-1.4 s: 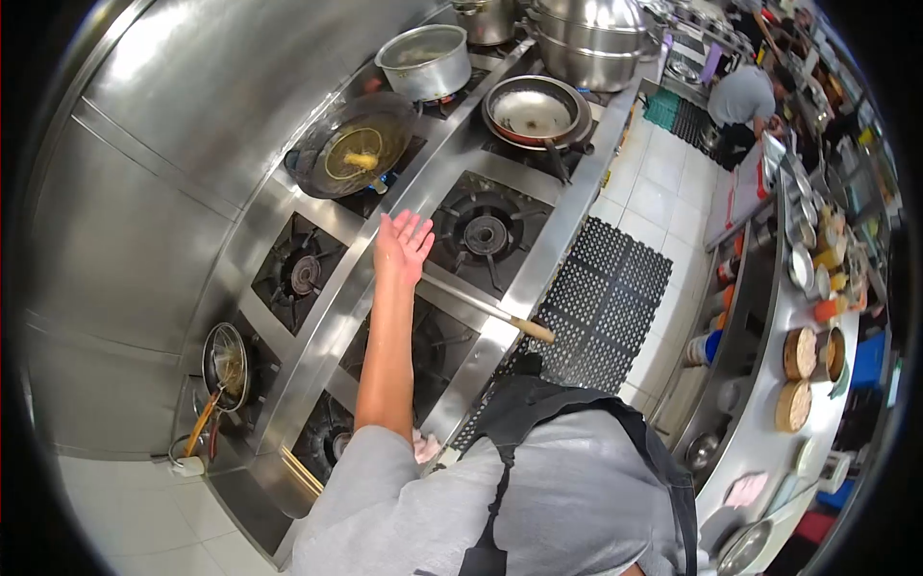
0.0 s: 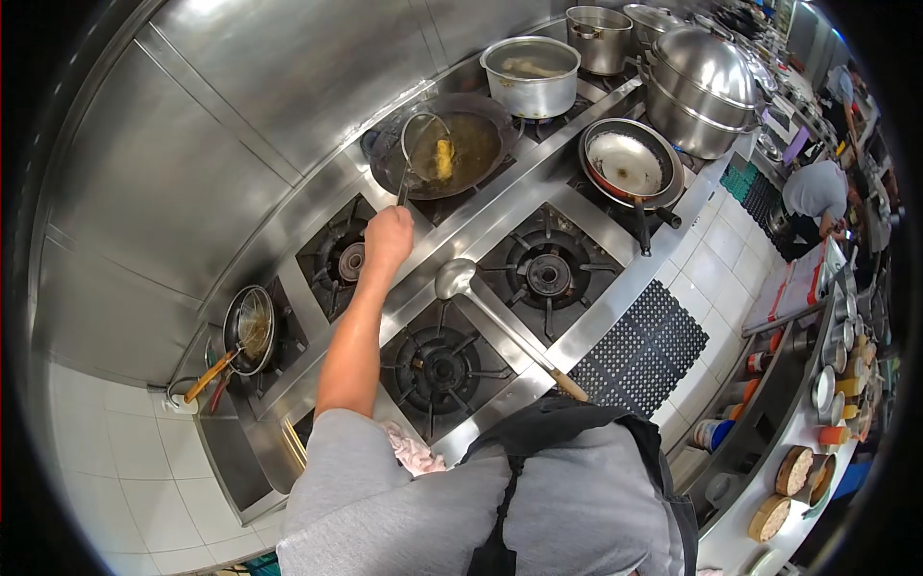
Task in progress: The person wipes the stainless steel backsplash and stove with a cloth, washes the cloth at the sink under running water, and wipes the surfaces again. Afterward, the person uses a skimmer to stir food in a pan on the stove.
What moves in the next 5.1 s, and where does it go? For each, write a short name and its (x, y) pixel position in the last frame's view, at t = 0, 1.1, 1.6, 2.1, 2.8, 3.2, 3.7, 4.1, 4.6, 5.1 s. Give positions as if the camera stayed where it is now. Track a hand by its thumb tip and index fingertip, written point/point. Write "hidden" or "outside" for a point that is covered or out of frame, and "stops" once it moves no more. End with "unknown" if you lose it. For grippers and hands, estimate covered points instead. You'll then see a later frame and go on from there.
wire mesh skimmer: (423, 148) (433, 159) (430, 153) (425, 136) (424, 124) (430, 114) (429, 119) (421, 124) stops
yellow piece of fried food: (443, 158) (450, 162) (447, 148) (445, 136) (447, 137) (449, 134) (449, 136) (442, 141) stops
left hand: (401, 208)/(403, 224) (395, 228)/(407, 239) (378, 207)/(383, 211) (389, 193)/(396, 201) (408, 201)/(415, 222) (412, 197)/(409, 213) (421, 212)/(417, 230) (414, 209)/(410, 229) (410, 200)/(411, 224) (413, 195)/(414, 219)

